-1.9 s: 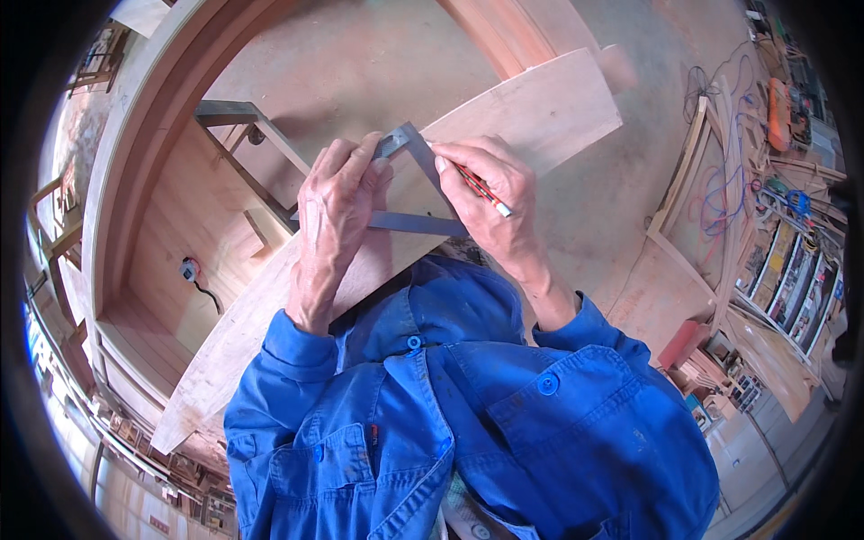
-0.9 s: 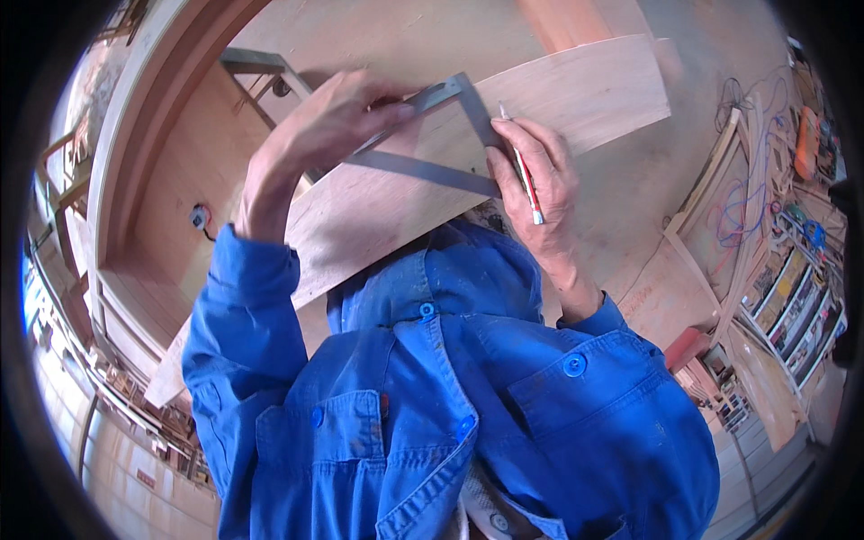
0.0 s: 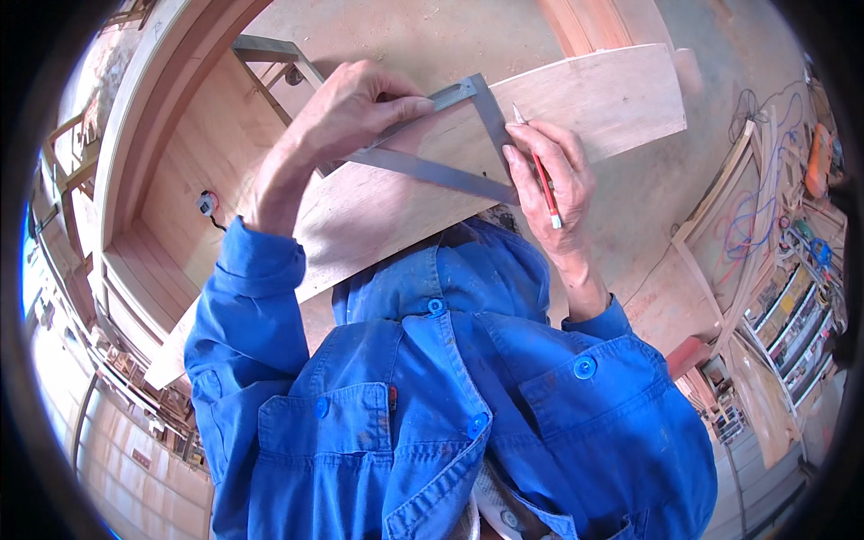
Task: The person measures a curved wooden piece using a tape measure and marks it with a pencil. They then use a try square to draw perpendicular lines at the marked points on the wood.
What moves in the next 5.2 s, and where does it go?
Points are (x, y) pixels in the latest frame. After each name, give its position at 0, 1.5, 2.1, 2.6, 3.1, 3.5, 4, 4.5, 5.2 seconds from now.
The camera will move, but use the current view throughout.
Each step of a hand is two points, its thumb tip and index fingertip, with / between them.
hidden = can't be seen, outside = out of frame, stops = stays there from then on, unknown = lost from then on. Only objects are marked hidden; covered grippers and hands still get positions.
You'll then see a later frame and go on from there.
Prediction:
triangular metal try square: (445, 142) (444, 146) (450, 148) (451, 147) (358, 205) (360, 213) (341, 226) (393, 145) (458, 146)
red pencil: (540, 170) (570, 170) (566, 171) (568, 169) (539, 130) (467, 151) (448, 168) (600, 158) (553, 188)
left hand: (427, 105)/(417, 105) (427, 120)/(414, 123) (428, 116)/(418, 121) (421, 115)/(410, 116) (311, 215)/(312, 202) (322, 225)/(333, 229) (299, 225)/(301, 233) (357, 111)/(358, 134) (448, 115)/(428, 110)
right hand: (514, 151)/(516, 128) (553, 146)/(544, 122) (547, 147)/(542, 125) (552, 146)/(543, 122) (499, 129)/(493, 93) (447, 163)/(416, 135) (437, 163)/(407, 136) (575, 132)/(576, 103) (512, 175)/(535, 144)

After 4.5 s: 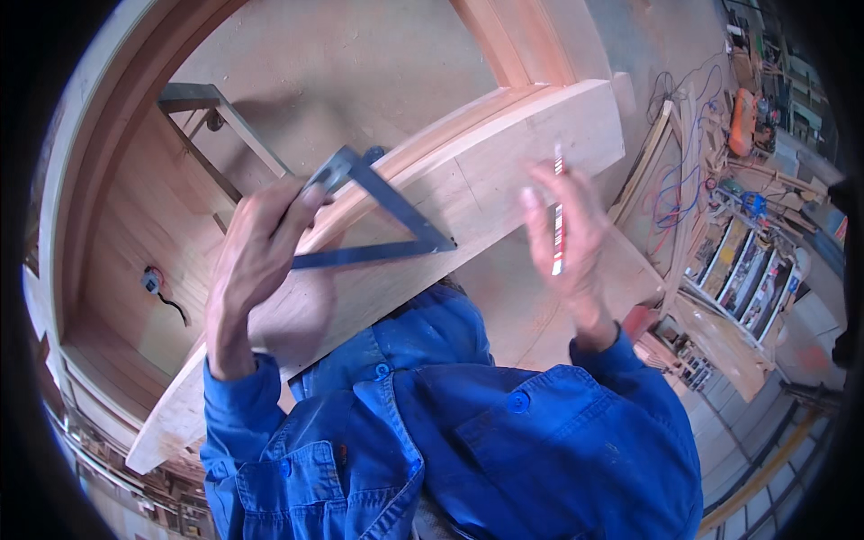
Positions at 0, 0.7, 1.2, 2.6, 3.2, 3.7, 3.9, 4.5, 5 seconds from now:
triangular metal try square: (358, 219) (421, 212) (424, 207) (399, 121) (520, 137) (501, 151) (502, 146) (502, 150) (505, 153)
red pencil: (559, 212) (512, 237) (509, 235) (497, 270) (593, 81) (558, 85) (566, 84) (568, 86) (574, 88)
left hand: (318, 189)/(317, 207) (410, 182)/(385, 174) (412, 179)/(389, 173) (340, 131)/(357, 108) (503, 277)/(521, 243) (548, 194)/(538, 154) (555, 175)/(546, 139) (560, 176)/(547, 138) (561, 127)/(540, 82)
right hand: (533, 189)/(536, 162) (472, 229)/(494, 200) (471, 228)/(493, 198) (432, 324)/(473, 230) (560, 76)/(545, 69) (534, 101)/(522, 89) (538, 97)/(528, 86) (538, 98)/(528, 85) (543, 91)/(528, 79)

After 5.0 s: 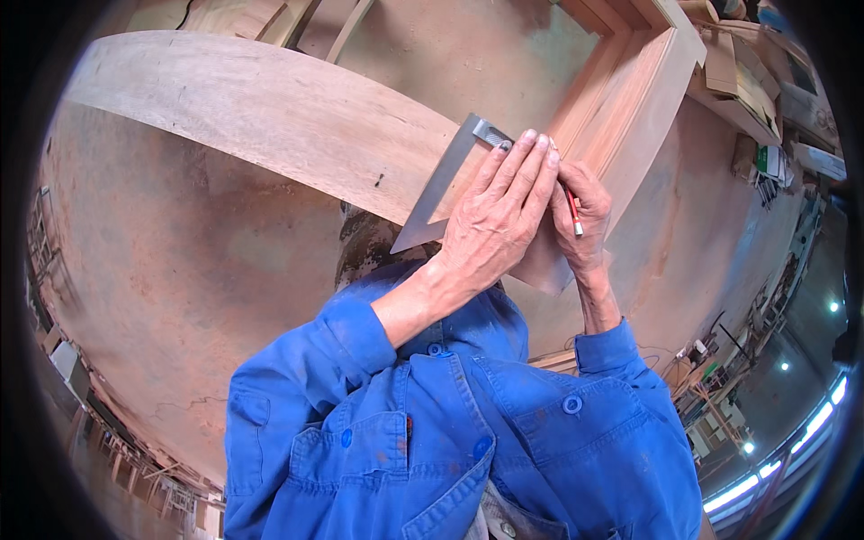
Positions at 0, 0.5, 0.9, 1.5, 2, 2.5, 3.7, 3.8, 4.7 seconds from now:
triangular metal try square: (473, 181) (473, 177) (472, 179) (475, 181) (447, 191) (450, 189) (468, 173) (530, 172) (312, 137)
red pencil: (568, 196) (568, 193) (566, 193) (624, 166) (458, 126) (453, 135) (586, 186) (644, 221) (377, 175)
left hand: (532, 205)/(555, 155) (528, 203)/(550, 151) (526, 204)/(548, 153) (530, 206)/(543, 158) (514, 196)/(521, 170) (526, 195)/(532, 160) (518, 194)/(542, 151) (535, 219)/(560, 181) (312, 33)/(357, 112)
right hand: (546, 176)/(546, 157) (546, 173)/(547, 155) (544, 174)/(545, 155) (591, 149)/(573, 123) (425, 158)/(430, 148) (422, 169)/(432, 158) (553, 175)/(547, 166) (610, 194)/(606, 181) (339, 190)/(366, 120)

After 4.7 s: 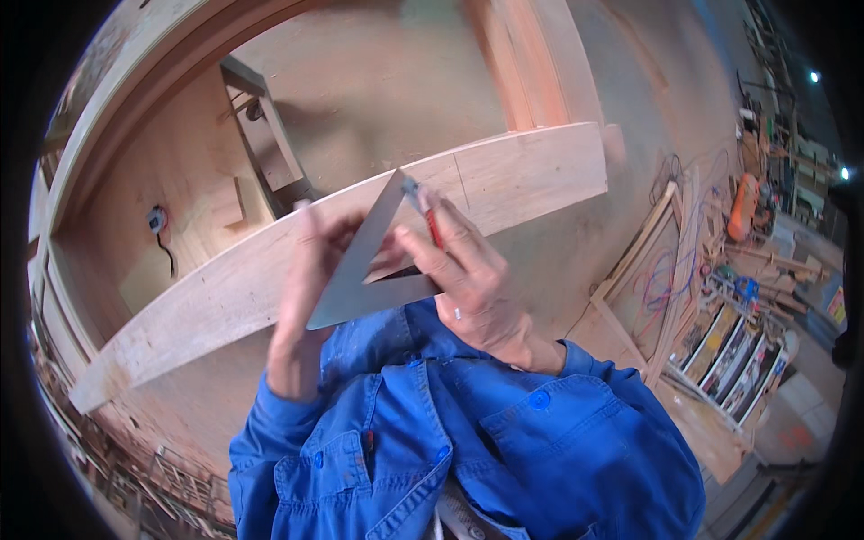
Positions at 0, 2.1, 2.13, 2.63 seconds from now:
triangular metal try square: (378, 256) (415, 226) (415, 227) (424, 226)
red pencil: (437, 243) (488, 237) (488, 237) (492, 156)
left hand: (304, 202)/(381, 213) (335, 244)/(354, 205) (335, 244)/(354, 205) (346, 243)/(361, 200)
right hand: (423, 268)/(403, 224) (468, 231)/(464, 209) (468, 232)/(465, 209) (460, 153)/(442, 155)

